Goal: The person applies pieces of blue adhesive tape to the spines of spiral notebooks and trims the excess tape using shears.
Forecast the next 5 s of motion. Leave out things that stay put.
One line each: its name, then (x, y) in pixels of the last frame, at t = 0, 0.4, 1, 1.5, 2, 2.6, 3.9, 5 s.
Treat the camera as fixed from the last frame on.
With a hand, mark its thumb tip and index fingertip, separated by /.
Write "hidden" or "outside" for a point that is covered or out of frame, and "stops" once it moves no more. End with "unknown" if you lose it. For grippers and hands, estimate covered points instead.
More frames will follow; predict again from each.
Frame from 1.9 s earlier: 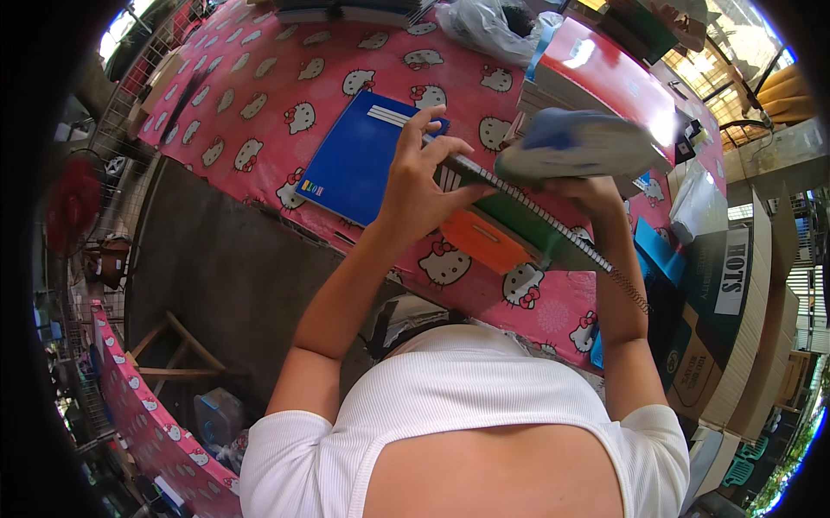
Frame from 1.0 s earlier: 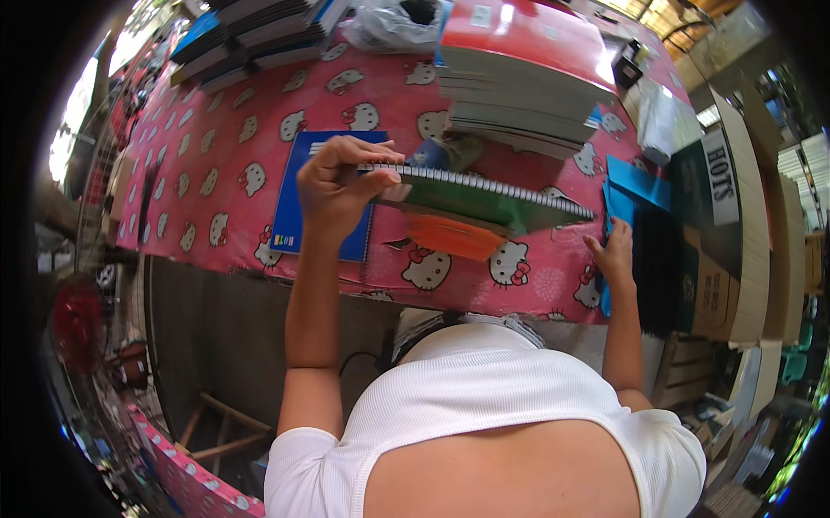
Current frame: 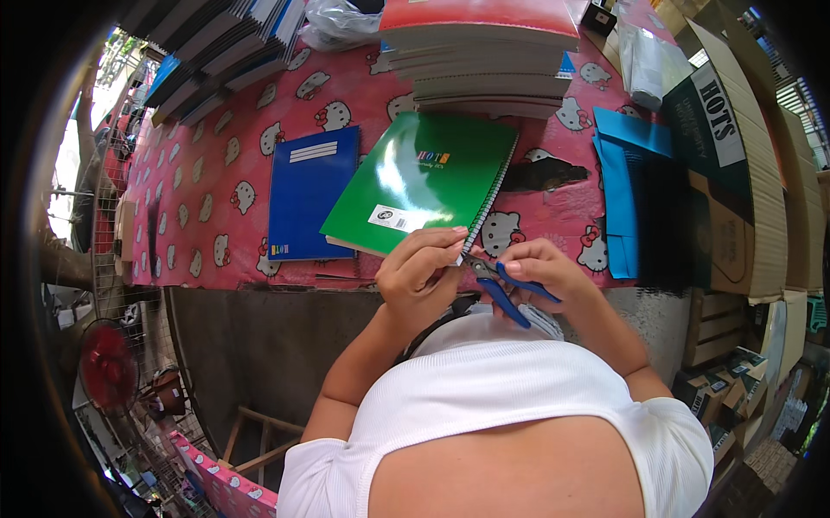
green spiral notebook: (423, 181) (282, 157) (298, 204) stops
red spiral notebook: (477, 13) (477, 13) (477, 13) outside outside outside (453, 128) (407, 173)
blue-handled cutting pliers: (506, 285) (594, 208) (602, 216) stops
orange wooden notebook holder: (432, 209) (432, 209) (432, 209) (453, 203) (456, 204) (455, 204) (446, 220) (446, 220)
left hand: (458, 248)/(455, 247) (204, 238)/(207, 240) (434, 199)/(424, 170) (444, 202)/(452, 182) (444, 201)/(450, 183) (445, 203)/(450, 182) (350, 158)/(337, 153) (506, 169)/(507, 153)
right hand: (508, 271)/(487, 274) (591, 221)/(602, 203) (405, 41)/(381, 32) (414, 27)/(384, 21) (412, 29)/(388, 21) (413, 27)/(388, 26) (537, 157)/(578, 112) (633, 164)/(637, 163)

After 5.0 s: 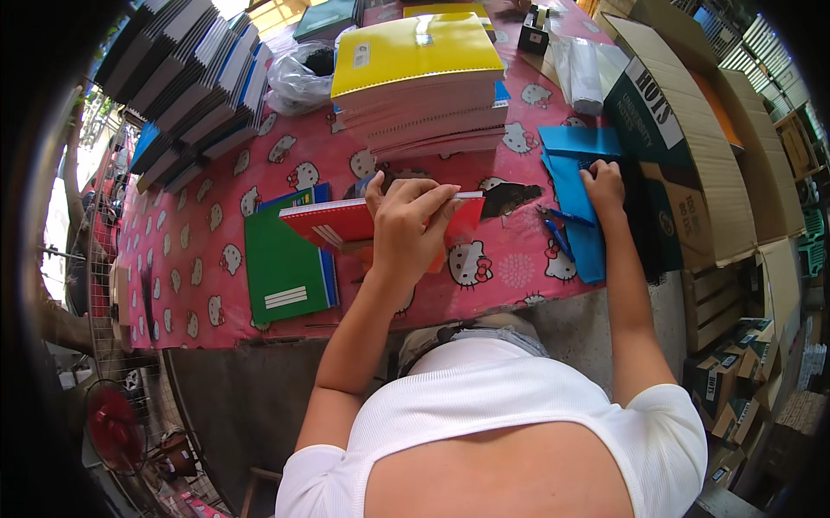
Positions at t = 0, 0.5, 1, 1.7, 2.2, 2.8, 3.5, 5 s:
red spiral notebook: (370, 220) (370, 224) (370, 229) (370, 234) (375, 236) (389, 245) (390, 235) (413, 229)
blue-strapped slipper: (396, 179) (396, 179) (396, 179) (396, 179) (396, 179) (396, 179) (385, 184) (468, 147)
black spiral coil: hidden hidden (515, 245) (492, 260) (493, 242) (521, 262) (523, 245) (518, 215)
left hand: (456, 202)/(454, 188) (458, 203)/(452, 187) (464, 225)/(454, 211) (464, 229)/(452, 218) (457, 238)/(449, 223) (458, 262)/(453, 245) (459, 243)/(440, 224) (405, 228)/(385, 217)
right hand: (589, 172)/(593, 170) (586, 176)/(594, 174) (502, 224)/(498, 203) (496, 229)/(492, 215) (496, 223)/(493, 215) (467, 220)/(481, 209) (409, 196)/(404, 177) (464, 195)/(436, 162)

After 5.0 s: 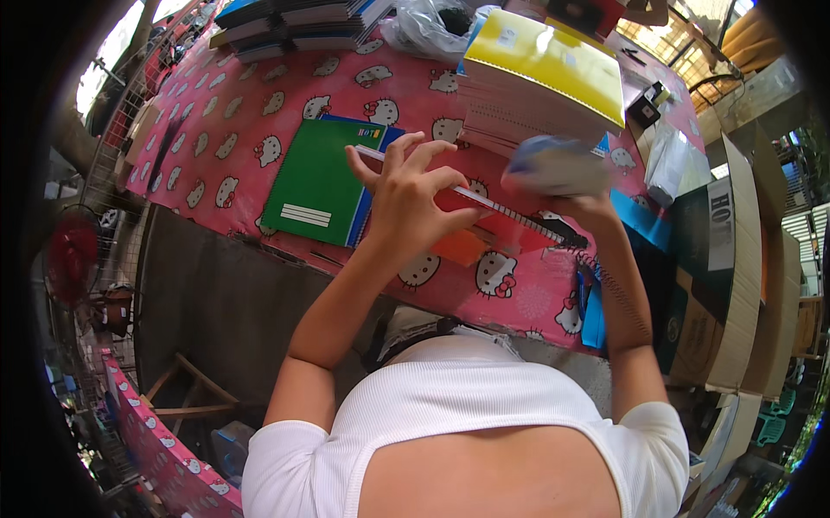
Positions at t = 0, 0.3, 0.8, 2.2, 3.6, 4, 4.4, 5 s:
red spiral notebook: (480, 214) (481, 210) (457, 203) (403, 129) (255, 145) (340, 169) (333, 167) (333, 167)
yellow spiral notebook: (547, 62) (547, 62) (547, 62) (547, 62) (547, 62) (547, 62) (547, 62) (570, 55)
blue-strapped slipper: (558, 168) (512, 167) (464, 144) hidden (468, 175) (508, 175) stops
orange wooden notebook holder: (460, 245) (460, 245) (460, 245) (460, 245) (460, 245) (460, 245) (464, 218) (470, 228)
black spiral coil: (577, 253) (560, 229) (513, 202) (491, 183) hidden hidden hidden hidden
left hand: (471, 208)/(459, 188) (455, 196)/(440, 175) (433, 179)/(409, 154) (415, 253)/(426, 245) (229, 39)/(232, 45) (384, 170)/(373, 138) (457, 226)/(488, 192) (458, 225)/(497, 203)
right hand: (532, 208)/(523, 164) (521, 195)/(512, 155) (493, 180)/(475, 138) (576, 280)/(598, 259) (518, 216)/(520, 192) (539, 187)/(537, 171) (488, 68)/(468, 48) (490, 66)/(469, 46)

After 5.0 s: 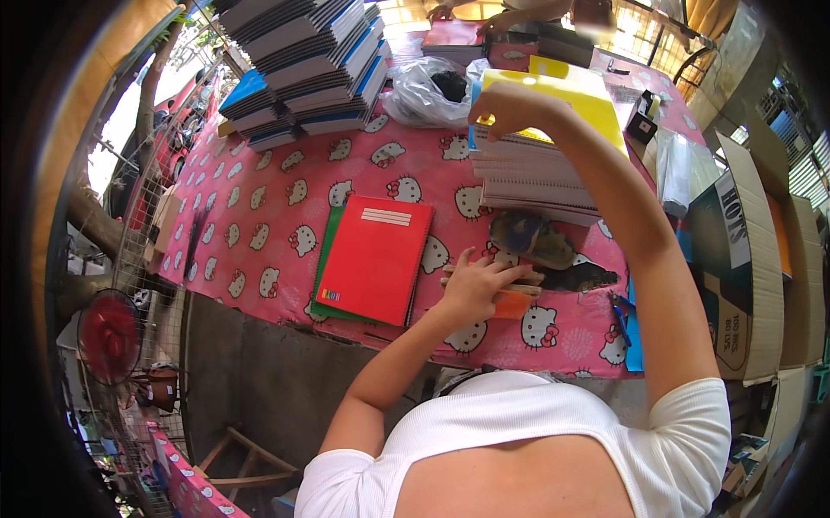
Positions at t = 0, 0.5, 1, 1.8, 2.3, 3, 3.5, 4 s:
yellow spiral notebook: (564, 106) (560, 105) (561, 106) (565, 108) (544, 125) (500, 261) (502, 277) (500, 280)
left hand: (496, 293)/(528, 266) (494, 293)/(529, 266) (496, 292)/(529, 266) (497, 294)/(527, 266) (475, 176)/(445, 135) (456, 248)/(430, 206) (558, 281)/(555, 265) (563, 280)/(561, 262)
right hand: (496, 137)/(472, 120) (500, 130)/(471, 121) (501, 132)/(474, 121) (494, 135)/(470, 126) (504, 189)/(469, 150) (545, 291)/(548, 273) (656, 259)/(666, 258) (653, 262)/(659, 253)

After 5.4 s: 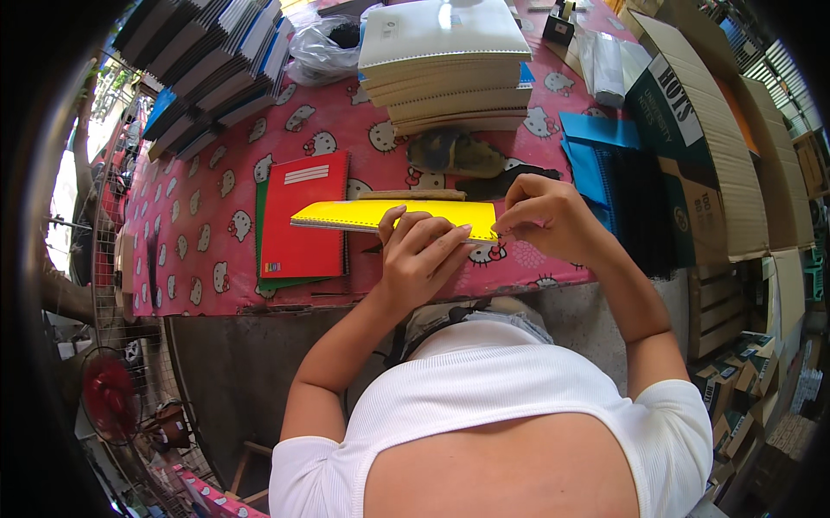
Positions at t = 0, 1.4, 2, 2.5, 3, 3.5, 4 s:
yellow spiral notebook: (392, 218) (387, 197) (391, 201) (397, 191) (415, 196) (418, 196) (408, 191)
blue-strapped slipper: (454, 153) (454, 153) (453, 152) (485, 157) (479, 128) (457, 107) (374, 145)
black spiral coil: (508, 253) (517, 191) (527, 211) (532, 189) (524, 184) (480, 172) (431, 170)
left hand: (466, 248)/(466, 230) (474, 199)/(468, 181) (468, 204)/(453, 184) (469, 193)/(446, 170) (427, 195)/(408, 179) (390, 183)/(364, 170) (362, 180)/(329, 166)
right hand: (510, 238)/(499, 225) (502, 199)/(505, 177) (478, 172)/(479, 149) (514, 179)/(495, 145) (487, 166)/(465, 131) (439, 156)/(419, 127) (408, 162)/(377, 133)

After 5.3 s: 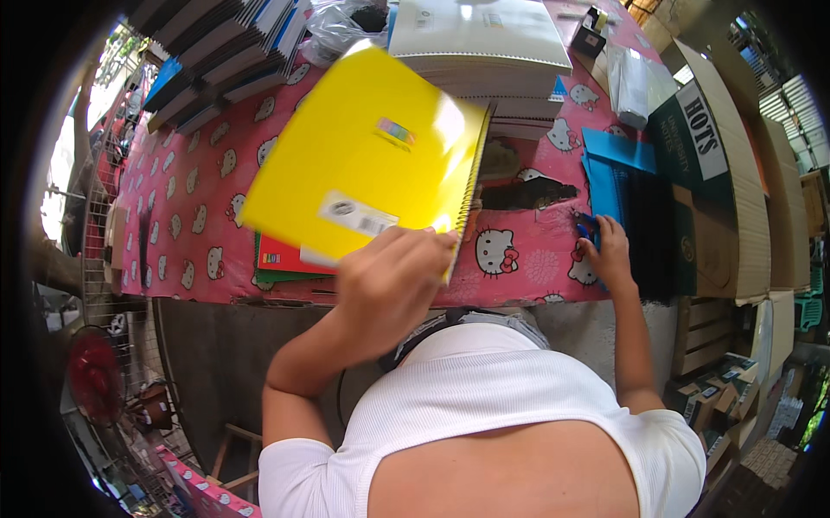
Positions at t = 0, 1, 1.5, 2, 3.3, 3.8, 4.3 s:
yellow spiral notebook: (370, 162) (403, 166) (303, 197) stops
white notebook: (477, 32) (477, 32) (477, 32) (503, 26) (453, 170) (423, 186) (428, 179)
blue-handled cutting pliers: (587, 229) (476, 267) (556, 246) (602, 233) stops
orange wooden notebook holder: (442, 222) (442, 222) (442, 222) (450, 212) (492, 225) stops
black spiral coil: (473, 175) (459, 186) hidden hidden hidden hidden hidden
left hand: (428, 265)/(445, 254) (409, 219)/(400, 218) (250, 239)/(249, 248) (444, 225)/(447, 181) (376, 168)/(340, 128) (506, 202)/(514, 172) (520, 181)/(513, 167)
right hand: (585, 242)/(602, 216) (495, 261)/(481, 254) (511, 161)/(522, 136) (417, 62)/(395, 49) (496, 201)/(501, 188) (610, 178)/(620, 178) (635, 157)/(637, 152)

